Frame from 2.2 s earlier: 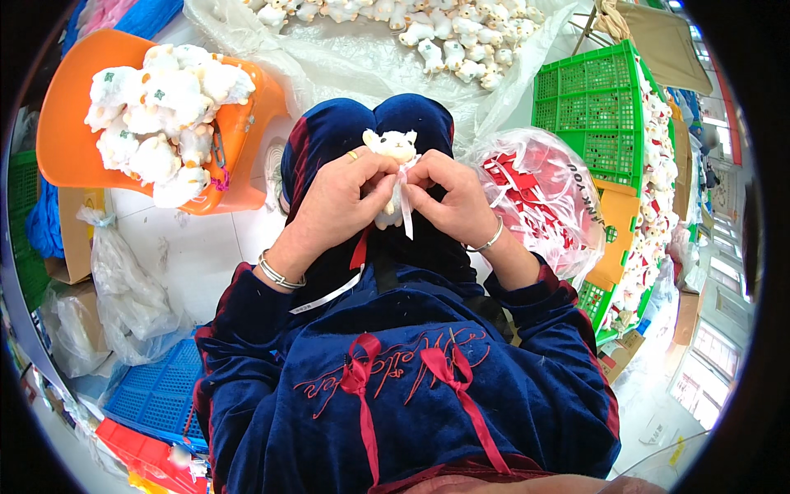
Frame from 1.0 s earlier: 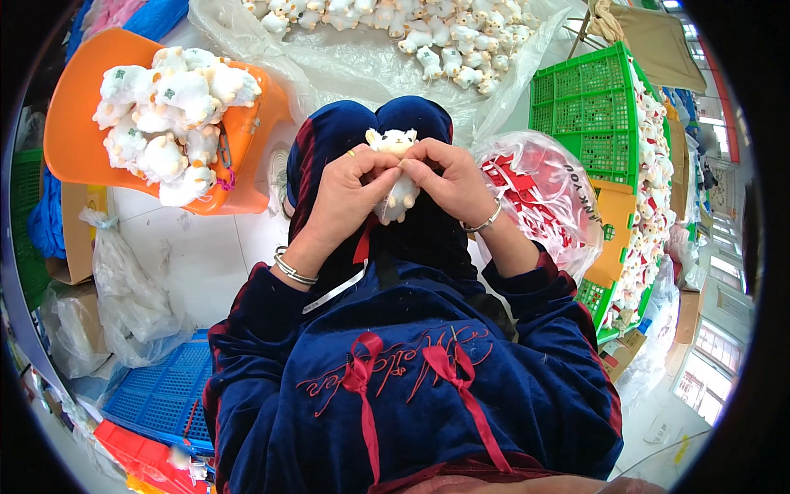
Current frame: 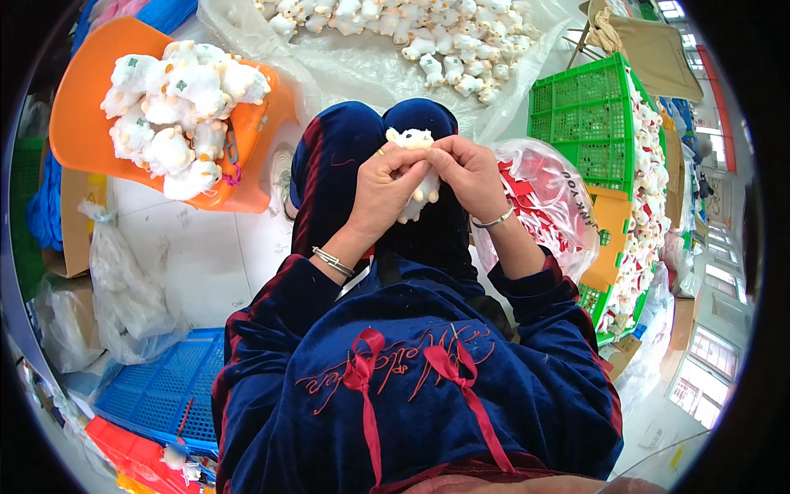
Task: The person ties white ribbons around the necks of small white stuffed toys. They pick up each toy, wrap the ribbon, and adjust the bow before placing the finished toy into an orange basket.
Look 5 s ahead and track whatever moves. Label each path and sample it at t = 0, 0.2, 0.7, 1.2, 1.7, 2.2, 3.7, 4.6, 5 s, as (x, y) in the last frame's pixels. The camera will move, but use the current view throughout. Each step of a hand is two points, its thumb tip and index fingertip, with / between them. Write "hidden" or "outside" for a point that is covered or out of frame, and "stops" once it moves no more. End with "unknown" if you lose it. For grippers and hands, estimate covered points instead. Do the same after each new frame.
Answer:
left hand: (426, 164)/(431, 155) (425, 165)/(428, 158) (419, 163)/(418, 161) (416, 169)/(416, 166) (421, 167)/(422, 162) (421, 167)/(420, 164) (427, 173)/(426, 158) (416, 174)/(416, 172) (420, 175)/(420, 170)
right hand: (430, 153)/(425, 156) (429, 154)/(429, 155) (496, 115)/(471, 108) (434, 156)/(428, 159) (429, 157)/(425, 152) (442, 150)/(438, 155) (435, 154)/(435, 155) (432, 152)/(431, 149) (433, 160)/(433, 158)

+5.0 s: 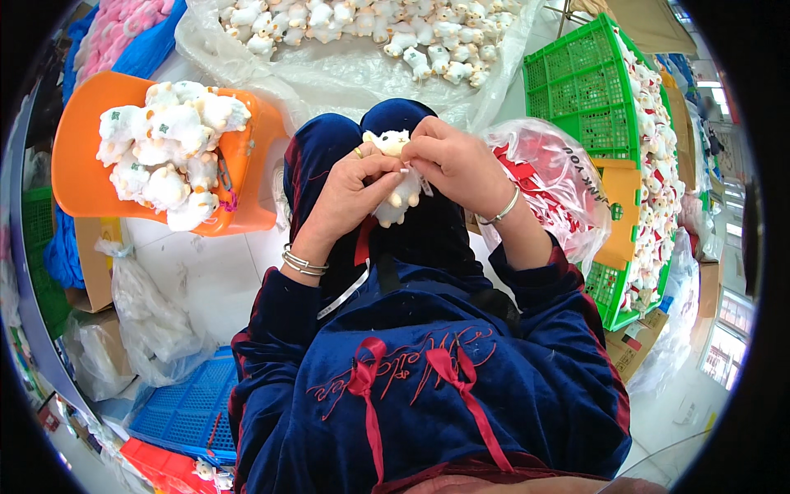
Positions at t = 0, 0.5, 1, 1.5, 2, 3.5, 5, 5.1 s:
right hand: (411, 160)/(412, 158) (407, 159)/(408, 157) (414, 176)/(416, 172) stops

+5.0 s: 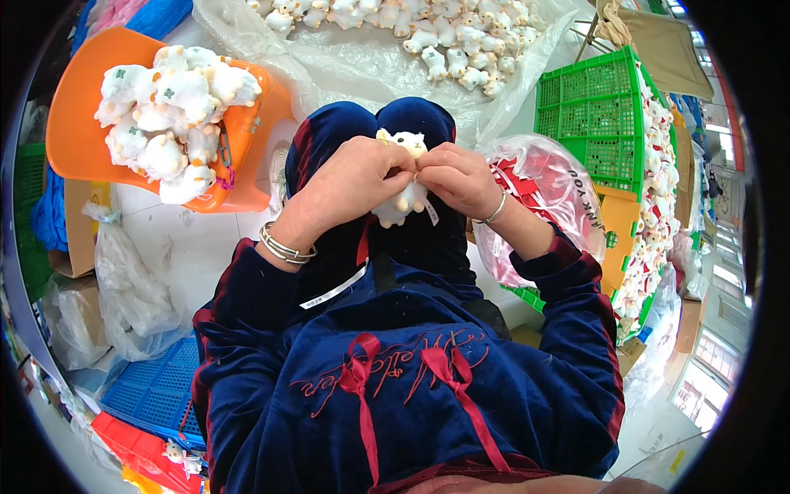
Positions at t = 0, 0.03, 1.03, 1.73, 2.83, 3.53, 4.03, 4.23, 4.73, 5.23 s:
white ribbon with red cape: (417, 178) (417, 178) (412, 176) (412, 174) (396, 168) (404, 175) stops
left hand: (408, 177)/(404, 171) (408, 177)/(404, 171) (406, 175)/(404, 169) (402, 179)/(395, 174) (381, 167)/(370, 166) (397, 170)/(387, 167) (391, 168)/(386, 168) stops
right hand: (421, 179)/(422, 174) (421, 179)/(423, 174) (415, 176)/(422, 167) (422, 181)/(426, 173) (416, 173)/(417, 165) (415, 188)/(413, 182) (417, 176)/(412, 175) (413, 176)/(411, 176) (430, 152)/(427, 151) (414, 186)/(416, 180)

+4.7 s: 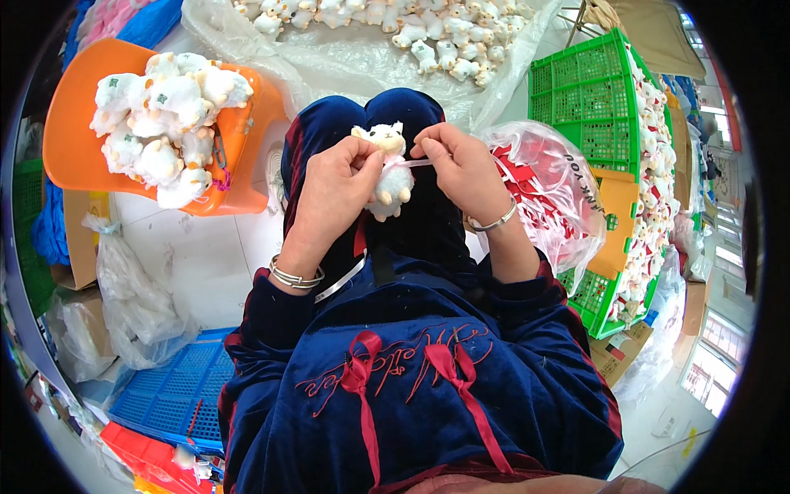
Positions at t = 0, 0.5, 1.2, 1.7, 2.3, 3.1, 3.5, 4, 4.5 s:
white plush lamb toy: (386, 169) (386, 170) (386, 172) (381, 174) (383, 173) (386, 173) (386, 171) (375, 174) (372, 177)
white ribbon with red cape: (396, 163) (393, 164) (394, 166) (386, 170) (389, 169) (392, 168) (393, 163) (381, 172) (376, 179)
left hand: (380, 154)/(378, 159) (381, 158)/(377, 163) (384, 162)/(383, 168) (374, 170)/(371, 176) (377, 173)/(370, 180) (378, 163)/(370, 179) (388, 165)/(372, 175) (367, 171)/(360, 184) (364, 192)/(354, 196)
right hand: (421, 140)/(418, 140) (408, 176)/(409, 169) (407, 157)/(402, 162) (395, 167)/(398, 174) (407, 167)/(405, 166) (410, 164)/(408, 166) (398, 160)/(403, 166) (395, 161)/(396, 174) (400, 188)/(403, 181)

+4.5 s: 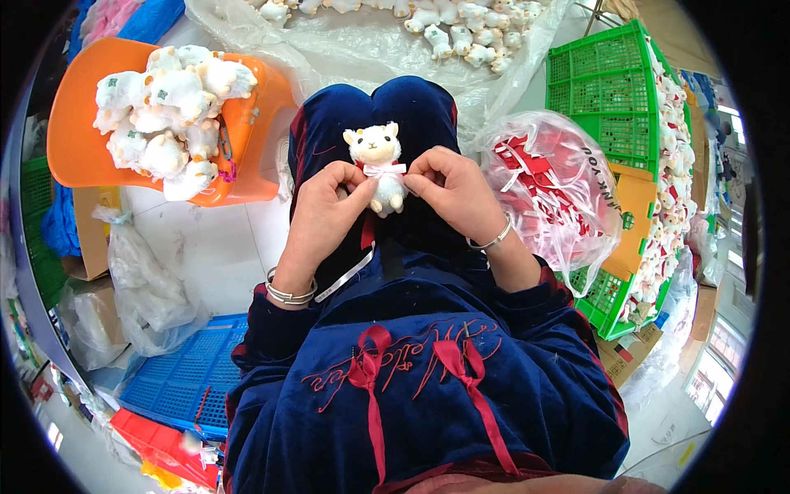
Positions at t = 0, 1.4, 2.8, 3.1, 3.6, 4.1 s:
white plush lamb toy: (380, 168) (378, 167) (402, 147) (414, 146) (445, 136) hidden
white ribbon with red cape: (384, 170) (379, 167) (402, 158) (413, 157) (444, 137) hidden
white ribbon with red cape: (368, 235) (368, 235) (368, 235) (368, 235) (368, 235) (376, 210)
left hand: (372, 184)/(362, 188) (370, 180)/(360, 188) (407, 193)/(384, 173) (407, 192)/(386, 168) (405, 181)/(394, 185) (364, 169)/(371, 169)
right hand: (409, 180)/(412, 173) (394, 165)/(396, 166) (401, 200)/(418, 145) (412, 194)/(437, 145) (442, 173)/(463, 134) (576, 139)/(567, 134)

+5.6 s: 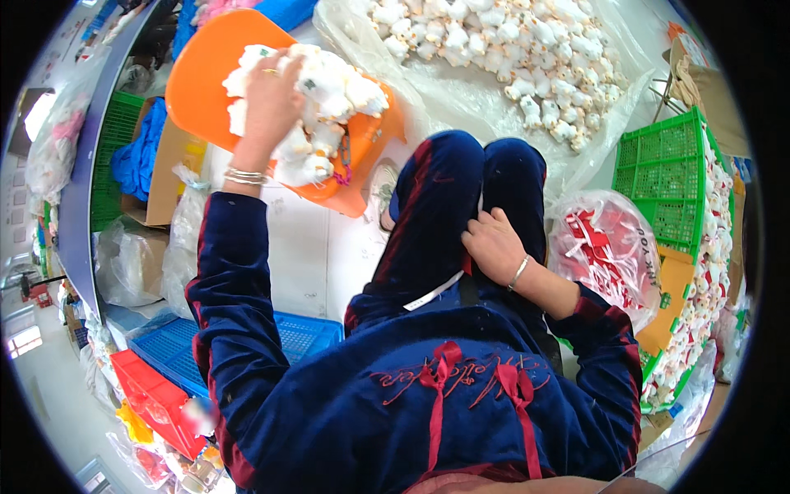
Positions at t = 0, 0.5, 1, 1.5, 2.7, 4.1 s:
white plush lamb toy: (251, 74) (246, 74) (464, 260) (495, 271) (497, 259) (484, 260)
white ribbon with red cape: (468, 262) (498, 220) (539, 190) (547, 187) (492, 223) (454, 266)
left hand: (294, 91)/(299, 58) (263, 75)/(269, 47) (450, 258)/(477, 240) (522, 218)/(519, 200) (473, 274)/(478, 244) (475, 278)/(457, 267)
right hand: (471, 244)/(474, 247) (498, 228)/(502, 222) (536, 190)/(517, 197) (547, 185)/(523, 178) (480, 279)/(496, 244) (501, 258)/(505, 260)

